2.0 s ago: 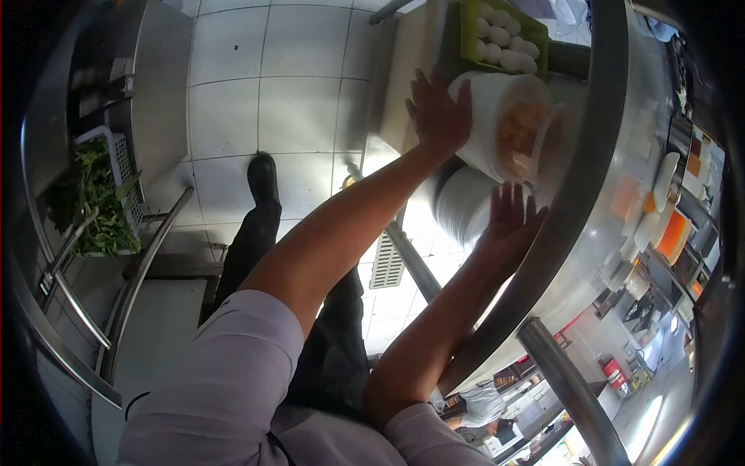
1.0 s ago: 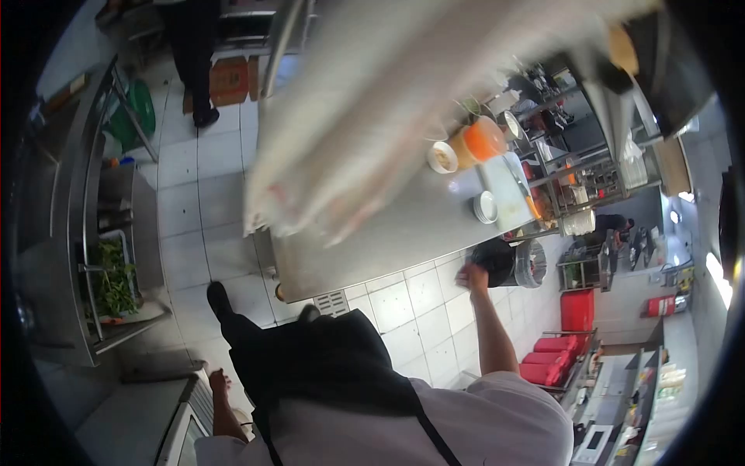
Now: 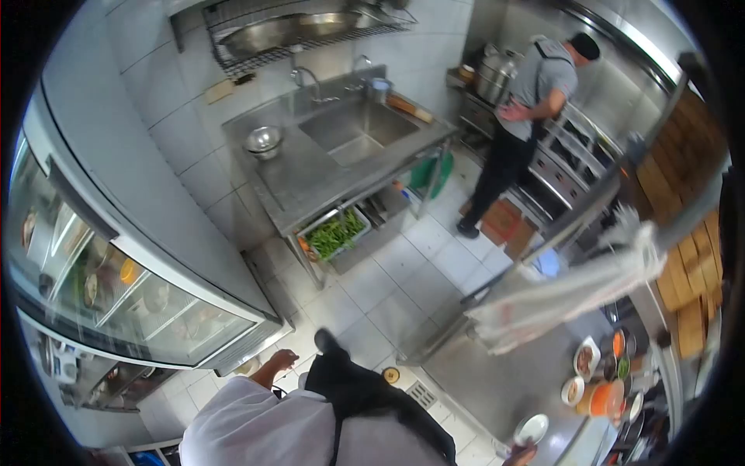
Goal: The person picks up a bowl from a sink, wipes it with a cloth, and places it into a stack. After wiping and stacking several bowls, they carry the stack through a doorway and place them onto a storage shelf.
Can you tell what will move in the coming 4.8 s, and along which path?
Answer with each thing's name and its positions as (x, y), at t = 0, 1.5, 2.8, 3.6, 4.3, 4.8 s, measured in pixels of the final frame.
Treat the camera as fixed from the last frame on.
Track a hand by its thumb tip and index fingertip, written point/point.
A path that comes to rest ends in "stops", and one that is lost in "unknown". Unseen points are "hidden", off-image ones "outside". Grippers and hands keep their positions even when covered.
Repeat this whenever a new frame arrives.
small stack of white saucers: (531, 431) (286, 2) (252, 23) stops
left hand: (300, 359)/(297, 359) (255, 341)/(262, 342) unknown
right hand: (532, 439)/(532, 435) outside (249, 27)/(248, 9) (256, 27)/(261, 15) (292, 20)/(297, 17) (302, 26)/(307, 23)

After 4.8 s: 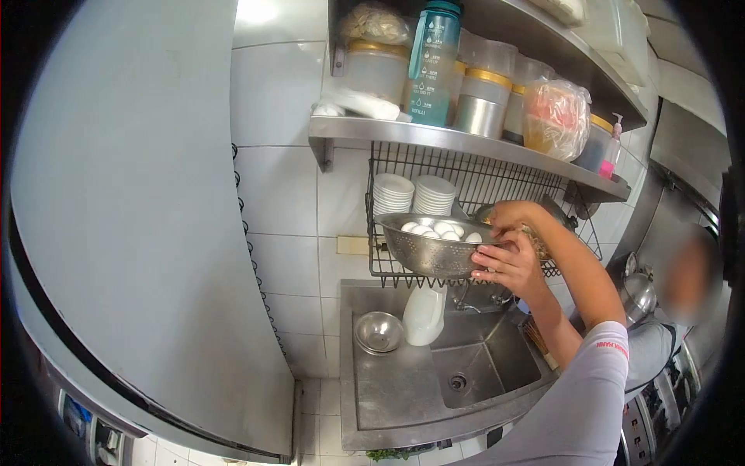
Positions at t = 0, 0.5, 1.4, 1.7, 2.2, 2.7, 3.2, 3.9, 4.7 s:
right hand: (495, 235)/(501, 230) (486, 225)/(492, 207) outside unknown

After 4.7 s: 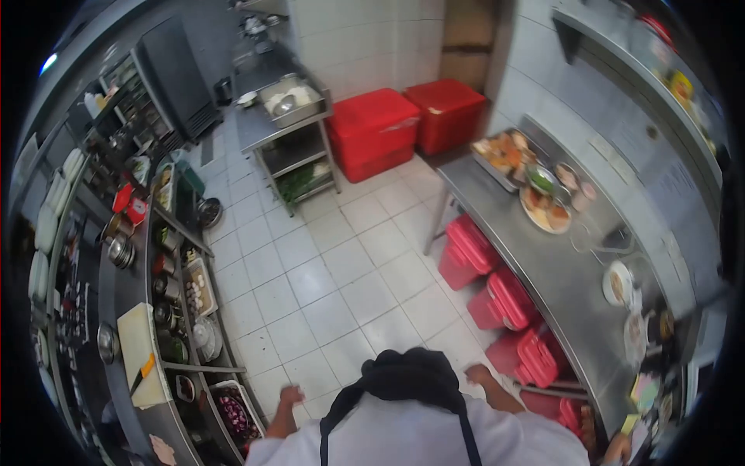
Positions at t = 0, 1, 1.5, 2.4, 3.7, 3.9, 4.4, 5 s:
clear plastic strip curtain: hidden hidden hidden (600, 117) (641, 136) (655, 151) (654, 134) (658, 151)
left hand: (307, 398)/(299, 392) (315, 140)/(315, 145) (373, 93)/(371, 96) (464, 89)/(461, 90) (613, 140)/(615, 146) (642, 153)/(645, 160) (657, 146)/(655, 142) (656, 149)/(655, 145)
right hand: (463, 378)/(468, 379) (400, 143)/(399, 145) (451, 131)/(449, 135) (500, 110)/(498, 111) (626, 144)/(630, 152) (639, 160)/(643, 172) (665, 207)/(670, 214) (677, 243)/(679, 248)

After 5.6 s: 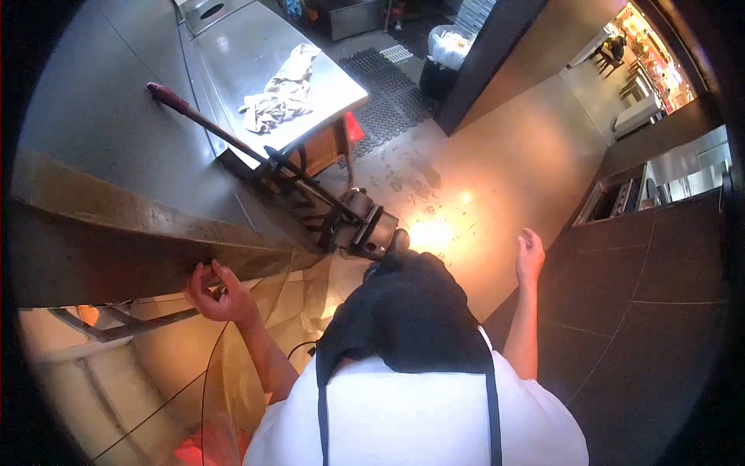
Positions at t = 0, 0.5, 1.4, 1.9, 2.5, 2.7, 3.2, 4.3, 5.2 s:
off-white cloth: (283, 93) (283, 93) (294, 72) (287, 71) outside outside outside outside outside
clear plastic strip curtain: (256, 349) (237, 308) hidden hidden hidden hidden hidden hidden hidden
left hand: (213, 263)/(201, 264) (320, 199)/(308, 186) (303, 90)/(289, 84) (266, 58)/(258, 67) outside outside outside outside outside
right hand: (521, 239)/(525, 231) (511, 231)/(513, 226) (498, 168)/(497, 172) (453, 76)/(455, 80) outside outside outside outside outside

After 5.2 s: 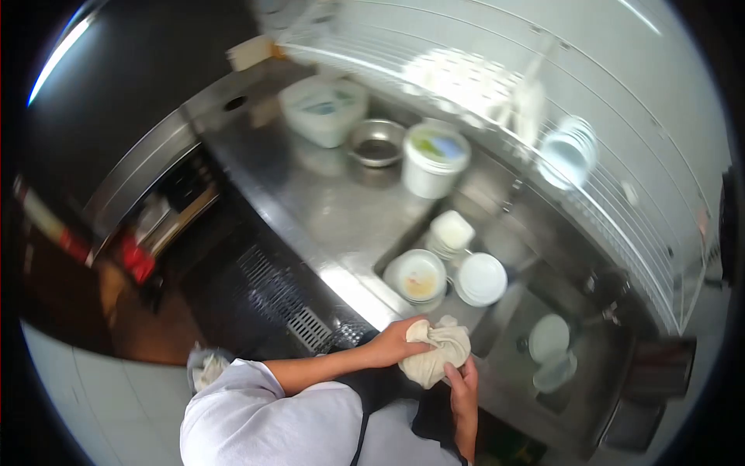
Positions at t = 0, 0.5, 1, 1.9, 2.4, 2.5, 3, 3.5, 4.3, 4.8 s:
off-white cloth: (435, 351) (188, 222) (91, 136) (158, 149) stops
stack of pale blue-white bowls: (567, 153) (567, 153) (567, 153) (567, 149) (570, 149) (571, 151) (608, 149) (574, 242) (350, 315) (349, 329)
white rectangular plates: (527, 112) (527, 112) (527, 112) (527, 112) (527, 112) (527, 112) (527, 112) (527, 112) (527, 112) (545, 127)
left hand: (430, 348)/(434, 330) (135, 248)/(117, 251) (112, 137)/(96, 142) (607, 135)/(585, 108) (600, 129)/(590, 137) (597, 127)/(591, 136) (598, 98)/(609, 116) (566, 165)/(595, 195) (337, 265)/(371, 283) (332, 279)/(369, 296)
right hand: (446, 365)/(451, 343) (377, 335)/(375, 323) (344, 291)/(347, 286) (575, 161)/(608, 161) (582, 160)/(591, 148) (584, 159)/(587, 153) (627, 152)/(629, 153) (595, 261)/(622, 241) (550, 117)/(528, 84) (561, 122)/(554, 115)

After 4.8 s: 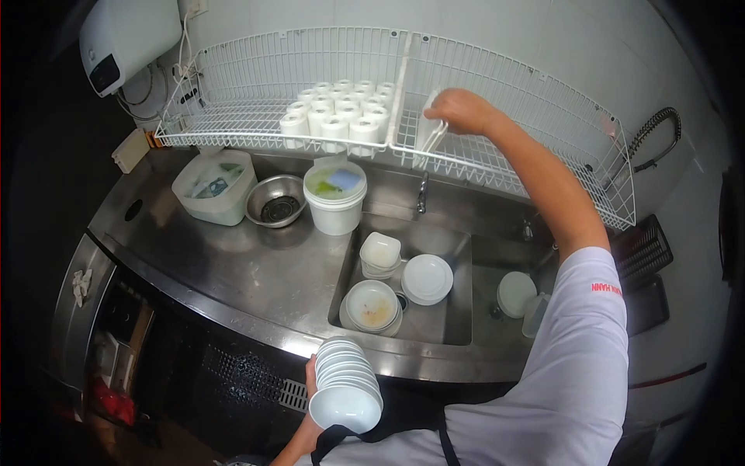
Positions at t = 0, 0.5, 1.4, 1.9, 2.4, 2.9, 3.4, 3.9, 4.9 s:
stack of pale blue-white bowls: (345, 386) (420, 375) (468, 369) (459, 375) (456, 377) (454, 379) (450, 380) (452, 378) (396, 384)
white rectangular plates: (431, 128) (589, 101) (618, 185) (621, 188) (624, 193) (626, 195) (624, 190) (621, 193) (584, 254)
left hand: (307, 353)/(346, 350) (411, 337)/(445, 336) (459, 335)/(486, 329) (447, 344)/(476, 337) (445, 347)/(474, 340) (444, 347)/(474, 340) (438, 349)/(469, 342) (441, 344)/(471, 339) (355, 365)/(384, 354)
right hand: (445, 119)/(438, 116) (595, 128)/(597, 112) (615, 177)/(617, 170) (615, 181)/(617, 174) (618, 185)/(627, 176) (625, 188)/(633, 187) (619, 185)/(628, 180) (618, 185)/(624, 186) (441, 411)/(408, 362)

